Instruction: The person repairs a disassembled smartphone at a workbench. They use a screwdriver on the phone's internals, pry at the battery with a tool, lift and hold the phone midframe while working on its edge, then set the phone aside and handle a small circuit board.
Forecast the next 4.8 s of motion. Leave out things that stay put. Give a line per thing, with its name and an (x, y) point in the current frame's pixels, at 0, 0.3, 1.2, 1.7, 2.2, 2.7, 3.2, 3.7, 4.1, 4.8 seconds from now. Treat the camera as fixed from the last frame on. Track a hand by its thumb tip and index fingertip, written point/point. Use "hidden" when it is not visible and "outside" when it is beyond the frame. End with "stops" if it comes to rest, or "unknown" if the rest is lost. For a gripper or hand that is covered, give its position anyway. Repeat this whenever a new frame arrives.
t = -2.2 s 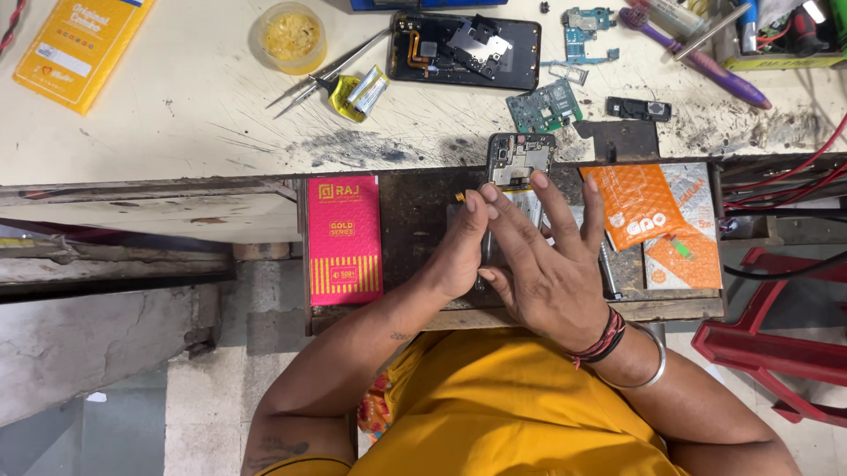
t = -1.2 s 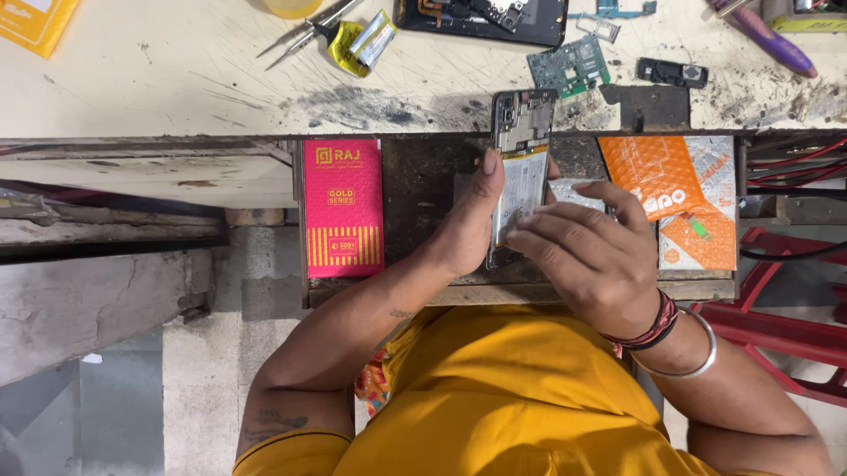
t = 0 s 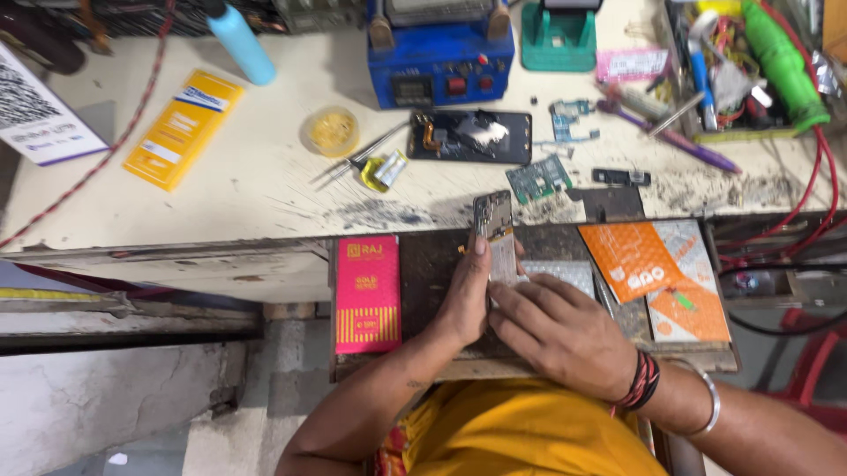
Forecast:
opened smartphone midframe: (498, 254) (493, 251) (493, 256) (481, 262) (489, 258) (492, 260) (505, 259) (511, 266) (519, 270) (525, 275)
white phone battery with yellow edges: (503, 264) (515, 275) (700, 182) (649, 147) (638, 139) (633, 147) stops
left hand: (474, 245)/(513, 246) (473, 237)/(512, 240) (469, 229)/(519, 230) (455, 236)/(503, 227) (463, 226)/(512, 223) (465, 230)/(516, 233) (475, 234)/(531, 233) (487, 244)/(529, 238) (497, 247)/(535, 237) (509, 250)/(549, 256)
right hand: (520, 340)/(498, 312) (525, 321)/(508, 298) (708, 201)/(711, 180) (663, 161)/(658, 139) (644, 147)/(650, 135) (643, 153)/(646, 143) (642, 204)/(646, 196) (542, 256)/(542, 238) (537, 253)/(536, 237) (545, 255)/(549, 241)

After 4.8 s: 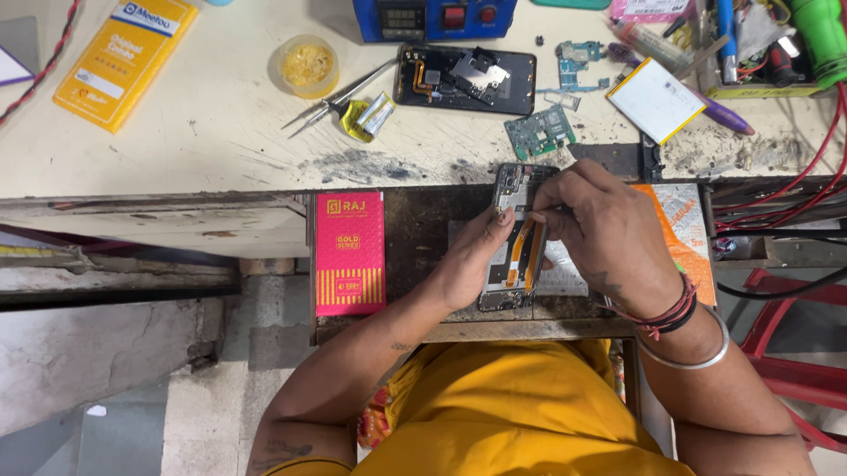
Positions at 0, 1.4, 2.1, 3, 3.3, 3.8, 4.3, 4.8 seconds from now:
opened smartphone midframe: (516, 237) (483, 207) (479, 206) (484, 213) (547, 184) (632, 72) (625, 86) (626, 56)
left hand: (501, 209)/(541, 217) (457, 196)/(506, 179) (474, 207)/(504, 178) (488, 214)/(515, 189) (503, 219)/(508, 169) outside outside (458, 8)/outside
right hand: (540, 216)/(545, 201) (538, 303)/(513, 261) (490, 296)/(509, 249) (518, 284)/(517, 256) (609, 214)/(615, 214) (735, 110)/(707, 92) (712, 123)/(691, 106) (686, 83)/(695, 71)

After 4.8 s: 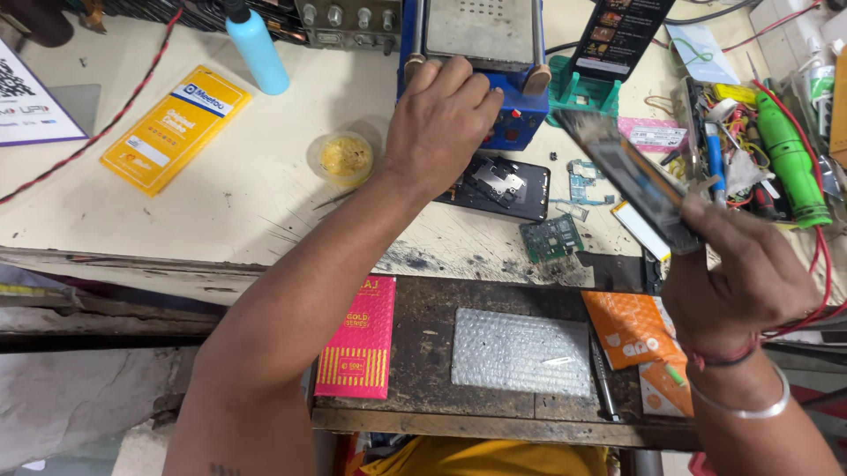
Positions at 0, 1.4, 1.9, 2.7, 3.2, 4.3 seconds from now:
opened smartphone midframe: (631, 182) outside outside hidden hidden hidden
small green circuit board: (551, 238) (551, 238) (551, 238) (551, 238) (547, 252) (606, 348)
left hand: (481, 117)/(492, 91) (524, 356)/(540, 316) (506, 370)/(517, 312) (483, 386)/(486, 328) (485, 390)/(492, 334) (536, 356)/(535, 341)
right hand: (683, 211)/(692, 205) (581, 324)/(578, 302) (557, 356)/(551, 333) (631, 266)/(633, 247) (549, 298)/(552, 256) (611, 359)/(619, 352)

